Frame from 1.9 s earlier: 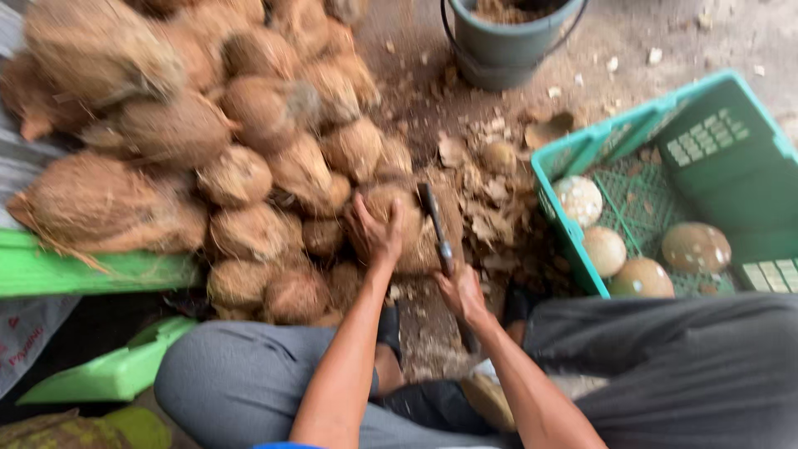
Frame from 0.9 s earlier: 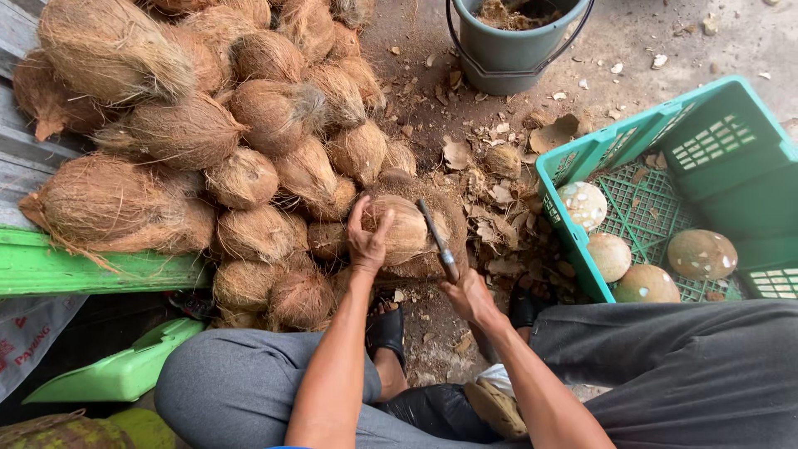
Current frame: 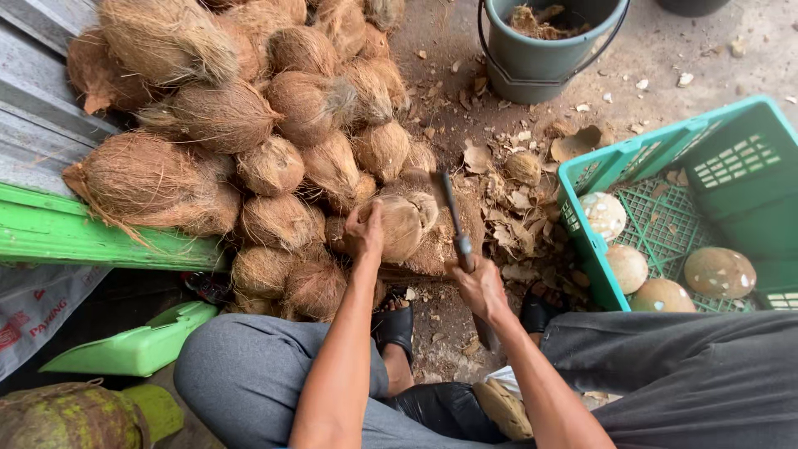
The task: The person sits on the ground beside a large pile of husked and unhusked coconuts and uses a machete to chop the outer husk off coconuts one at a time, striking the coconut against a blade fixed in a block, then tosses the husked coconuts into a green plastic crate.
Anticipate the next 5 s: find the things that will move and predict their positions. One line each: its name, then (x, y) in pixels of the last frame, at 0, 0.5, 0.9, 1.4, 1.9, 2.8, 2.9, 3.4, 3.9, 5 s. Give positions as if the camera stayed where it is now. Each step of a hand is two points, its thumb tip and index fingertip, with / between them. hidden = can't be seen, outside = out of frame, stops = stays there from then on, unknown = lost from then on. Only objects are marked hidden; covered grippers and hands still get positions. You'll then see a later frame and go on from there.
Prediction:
brown coconut: (393, 227) (392, 230) (391, 233) (379, 237) (384, 230) (396, 213) (397, 210) (410, 212) (424, 221) (422, 225)
hatchet-like machete with wooden handle: (461, 243) (457, 249) (442, 262) (469, 216) (470, 228) (470, 228) (470, 228) (470, 228) (469, 227) (512, 233)
tuft of coconut husk fiber: hidden hidden (428, 236) (428, 236) (423, 237) (439, 353) (446, 347) (569, 1) (555, 37) (555, 37)
left hand: (377, 198)/(362, 205) (393, 198)/(367, 198) (387, 209)/(370, 204) (368, 222)/(364, 213) (373, 207)/(355, 195) (398, 193)/(363, 191) (403, 192)/(363, 186) (426, 225)/(391, 184) (439, 220)/(404, 181) (407, 199)/(406, 211)
right hand: (451, 266)/(456, 276) (447, 275)/(454, 284) (437, 287)/(441, 296) (474, 238)/(484, 239) (418, 230)/(416, 217) (424, 355)/(434, 352) (427, 365)/(456, 365) (530, 80)/(553, 30) (474, 253)/(478, 225) (495, 266)/(495, 267)

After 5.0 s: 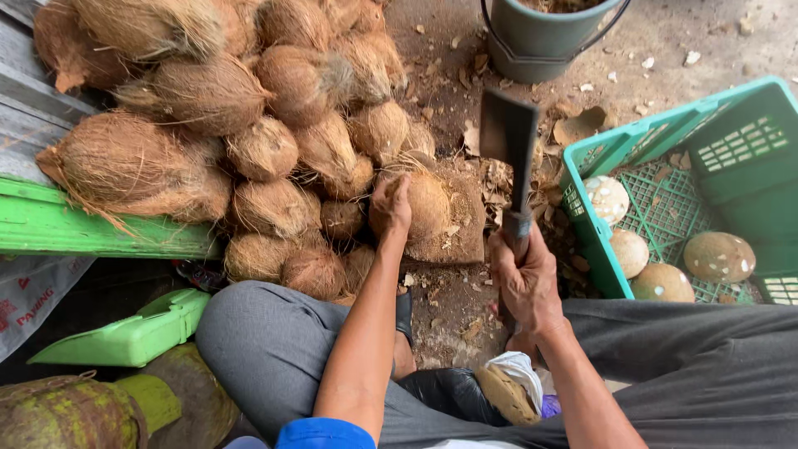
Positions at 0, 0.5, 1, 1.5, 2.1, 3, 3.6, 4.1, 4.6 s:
hatchet-like machete with wooden handle: (516, 212) (525, 218) (476, 232) (505, 211) (488, 231) (471, 224) (493, 214) (476, 231) (476, 248)
left hand: (401, 177)/(400, 190) (404, 165)/(390, 176) (404, 160)/(400, 171) (399, 164)/(408, 182) (409, 158)/(413, 177) (412, 160)/(409, 167) (411, 166)/(414, 188) (409, 170)/(407, 188) (400, 172)/(399, 181)
right hand: (496, 248)/(497, 249) (490, 239)/(493, 249) (464, 250)/(471, 257) (485, 233)/(493, 252) (458, 241)/(463, 255) (458, 244)/(464, 261) (475, 242)/(484, 256) (465, 257)/(475, 270) (464, 269)/(479, 285)

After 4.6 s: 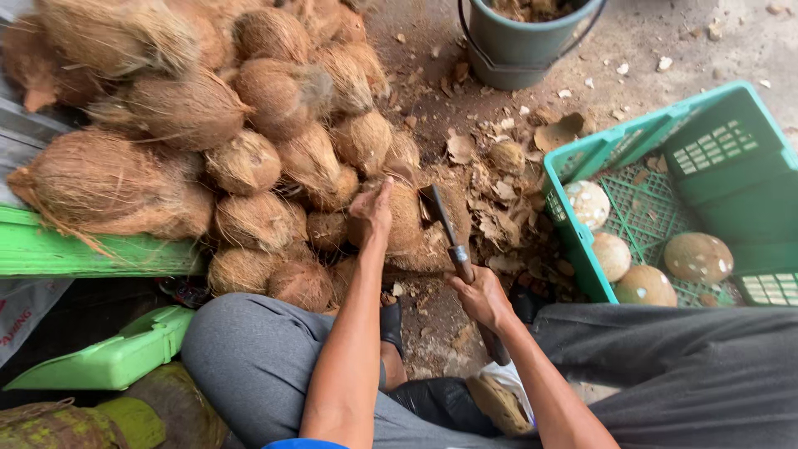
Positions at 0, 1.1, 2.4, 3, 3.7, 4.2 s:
hatchet-like machete with wooden handle: (459, 253) (471, 233) (447, 237) (444, 238) (479, 221) (447, 247)
left hand: (382, 179)/(381, 188) (375, 176)/(382, 199) (384, 184)/(385, 203) (387, 196)/(380, 196) (373, 192)/(376, 203) (369, 191)/(374, 202)
right hand: (448, 275)/(464, 290) (440, 246)/(447, 267) (435, 254)/(449, 274) (435, 264)/(446, 268) (453, 246)/(455, 260) (425, 258)/(432, 273)

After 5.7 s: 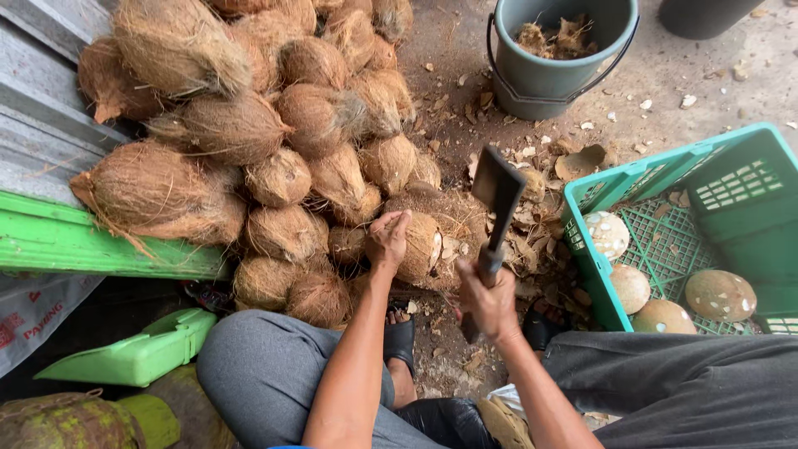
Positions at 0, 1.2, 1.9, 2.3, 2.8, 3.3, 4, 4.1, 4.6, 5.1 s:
hatchet-like machete with wooden handle: (491, 252) (475, 252) (452, 261) (458, 264) (462, 265) (495, 236) (470, 249) (482, 245) (461, 256) (461, 259)
right hand: (458, 269)/(466, 290) (461, 278)/(465, 288) (442, 281)/(454, 297) (445, 285)/(451, 298) (449, 289)/(460, 296) (473, 266)/(480, 273) (452, 270)/(458, 283) (459, 260)/(465, 280) (455, 274)/(455, 285) (455, 280)/(459, 292)

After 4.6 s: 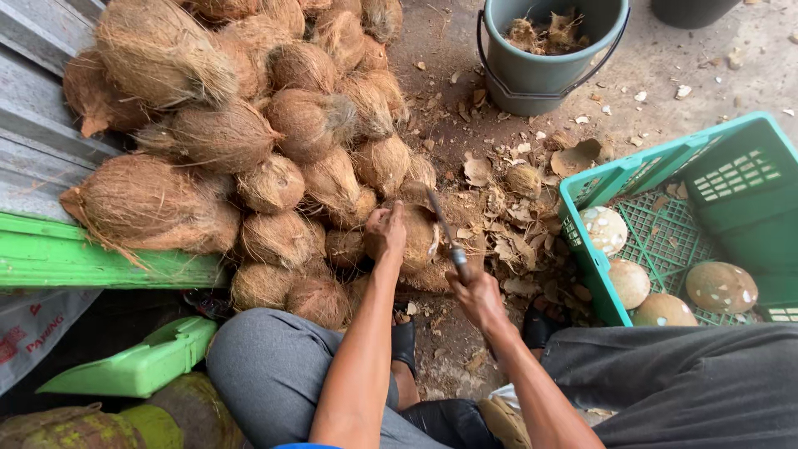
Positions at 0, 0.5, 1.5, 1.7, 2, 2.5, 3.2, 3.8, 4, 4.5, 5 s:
brown coconut: (408, 237) (407, 243) (414, 241) (415, 241) (415, 243) (415, 243) (400, 252) (403, 246) stops
hatchet-like machete with wooden handle: (456, 254) (457, 258) (472, 258) (500, 260) (481, 262) (460, 262) (459, 271) (487, 249) (456, 269) (455, 266) (465, 258)
left hand: (396, 203)/(396, 219) (394, 210)/(394, 223) (404, 205)/(400, 226) (403, 212)/(398, 232) (405, 208)/(398, 224) (405, 205)/(403, 226) (379, 224)/(384, 240) (387, 212)/(383, 233) (387, 215)/(384, 238) (389, 209)/(378, 222) (390, 216)/(390, 235)
right hand: (450, 273)/(451, 284) (451, 279)/(456, 290) (455, 277)/(463, 293) (463, 269)/(468, 291) (453, 270)/(465, 295) (450, 277)/(462, 295) (451, 295)/(463, 307) (465, 276)/(468, 292) (445, 283)/(455, 299) (443, 283)/(452, 297) (452, 275)/(456, 283)

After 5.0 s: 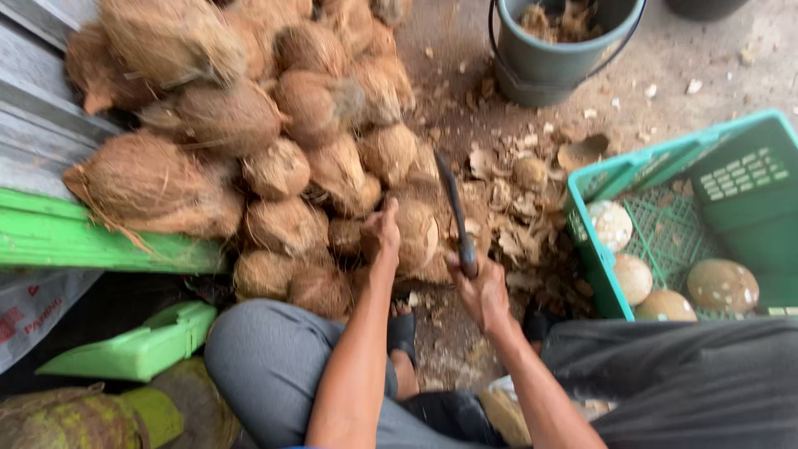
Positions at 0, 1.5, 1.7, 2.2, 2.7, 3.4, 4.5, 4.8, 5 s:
brown coconut: (408, 236) (405, 237) (404, 237) (400, 237) (395, 237) (390, 240) (417, 233) stops
hatchet-like machete with wooden handle: (466, 247) (473, 251) (453, 258) (453, 261) (478, 240) (444, 265) (495, 246) (487, 240) (474, 257)
left hand: (392, 204)/(391, 223) (388, 207)/(390, 211) (392, 206)/(391, 214) (394, 208)/(378, 217) (390, 207)/(385, 211) (391, 205)/(378, 210) (409, 203)/(400, 208) (409, 207)/(401, 206) (413, 200)/(401, 200)
right hand: (453, 264)/(457, 272) (453, 269)/(463, 289) (444, 278)/(450, 290) (449, 291)/(458, 302) (457, 263)/(462, 281) (433, 283)/(441, 298) (467, 265)/(470, 280) (465, 265)/(470, 279) (452, 267)/(462, 281)

